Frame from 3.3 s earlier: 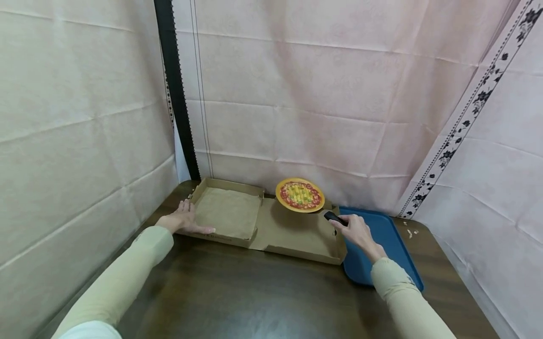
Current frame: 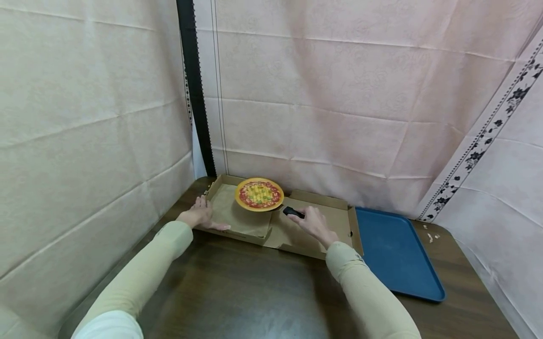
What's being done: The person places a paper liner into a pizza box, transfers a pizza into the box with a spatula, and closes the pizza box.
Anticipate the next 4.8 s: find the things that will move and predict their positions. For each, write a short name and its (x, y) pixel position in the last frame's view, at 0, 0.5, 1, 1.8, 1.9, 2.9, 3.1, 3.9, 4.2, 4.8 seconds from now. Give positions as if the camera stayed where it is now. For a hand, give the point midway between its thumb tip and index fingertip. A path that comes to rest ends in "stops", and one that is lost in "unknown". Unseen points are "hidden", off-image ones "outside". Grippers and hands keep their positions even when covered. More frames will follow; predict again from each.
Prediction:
round pizza: (259, 195) (251, 196) (243, 199) (237, 203) (238, 204) (238, 204) (238, 203) (240, 205) (242, 206) (242, 209)
metal spatula with black handle: (287, 210) (279, 210) (271, 212) (264, 212) (264, 212) (265, 206) (267, 204) (274, 203) (276, 203) (282, 203)
right hand: (289, 217) (282, 218) (274, 219) (268, 221) (268, 221) (270, 212) (272, 208) (281, 205) (282, 202) (287, 198)

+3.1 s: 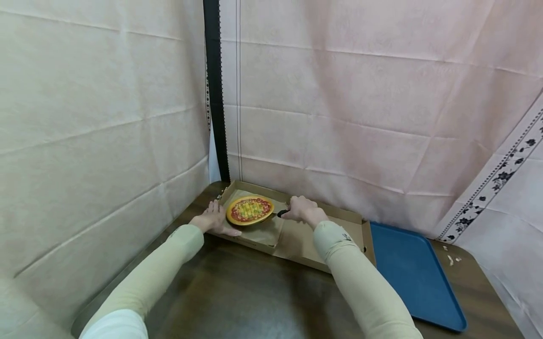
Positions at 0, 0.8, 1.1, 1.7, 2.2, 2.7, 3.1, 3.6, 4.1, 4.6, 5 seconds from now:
metal spatula with black handle: (279, 213) (286, 212) (289, 212) (294, 213) (300, 218) (299, 220) (298, 221) (310, 224) (343, 225) (379, 233) (404, 247)
right hand: (284, 217) (293, 215) (295, 212) (300, 208) (306, 216) (307, 222) (305, 225) (315, 226) (348, 229) (384, 237) (409, 252)

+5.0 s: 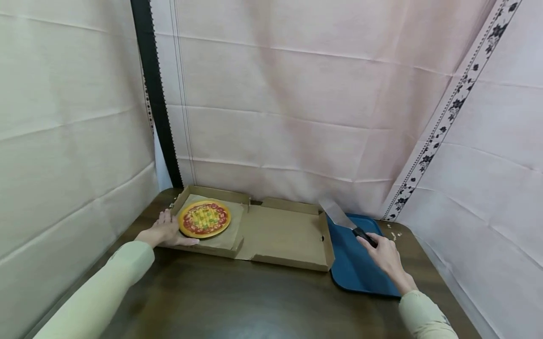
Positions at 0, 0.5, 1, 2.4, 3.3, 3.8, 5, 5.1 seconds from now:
metal spatula with black handle: (356, 231) (373, 241) (385, 251) (390, 258) (381, 261) (381, 261) (367, 264) (367, 264)
right hand: (359, 235) (379, 246) (389, 255) (393, 264) (391, 265) (393, 265) (327, 245) (327, 244)

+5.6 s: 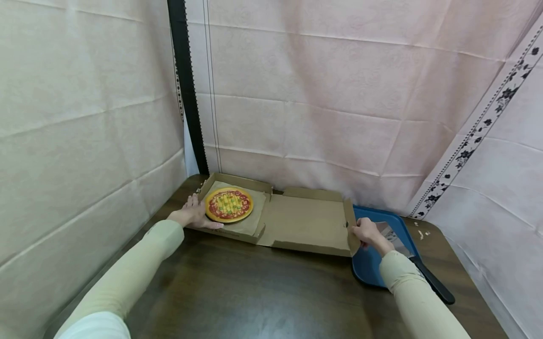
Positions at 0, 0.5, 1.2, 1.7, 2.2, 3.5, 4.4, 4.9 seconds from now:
round pizza: (229, 205) (229, 205) (229, 205) (229, 205) (229, 205) (264, 218) (274, 221) (274, 221)
cardboard pizza box: (267, 219) (267, 218) (267, 210) (259, 203) (252, 202) (286, 213) (298, 217) (298, 216)
paper liner sheet: (249, 225) (249, 225) (249, 225) (249, 225) (249, 225) (279, 242) (298, 243) (298, 243)
right hand: (352, 231) (348, 211) (322, 174) (292, 156) (274, 152) (312, 162) (329, 168) (333, 166)

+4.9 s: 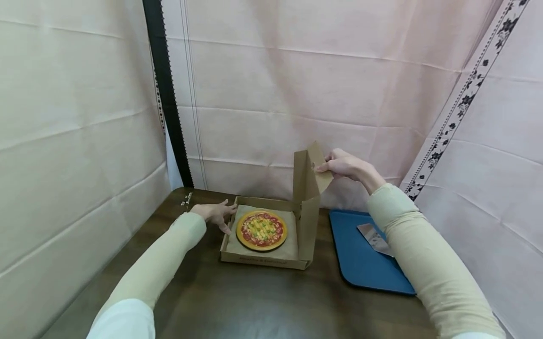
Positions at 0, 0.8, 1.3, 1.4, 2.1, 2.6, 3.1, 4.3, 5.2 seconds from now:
round pizza: (261, 230) (267, 232) (270, 234) (271, 234) (272, 239) (274, 239) (283, 241) (288, 244) (288, 244)
paper liner sheet: (287, 250) (290, 249) (299, 242) (300, 242) (302, 245) (304, 244) (308, 260) (316, 260) (316, 260)
left hand: (234, 219) (240, 233) (246, 250) (247, 252) (248, 223) (242, 234) (258, 248) (252, 159) (264, 157)
right hand: (315, 172) (317, 166) (313, 163) (311, 161) (312, 163) (308, 158) (304, 156) (307, 163) (334, 164)

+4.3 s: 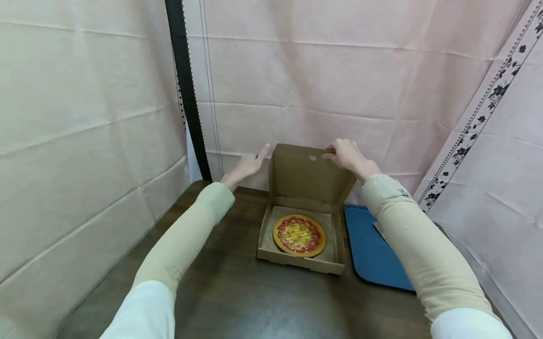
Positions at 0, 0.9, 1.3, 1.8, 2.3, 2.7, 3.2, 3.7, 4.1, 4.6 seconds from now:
cardboard pizza box: (304, 212) (305, 215) (305, 220) (305, 228) (305, 229) (305, 229) (307, 226) stops
left hand: (267, 153) (279, 151) (281, 159) (282, 189) (280, 194) (279, 203) (279, 216) (278, 227) (277, 231) (288, 205)
right hand: (322, 157) (349, 158) (343, 172) (339, 199) (337, 202) (336, 211) (335, 220) (334, 230) (332, 234) (331, 207)

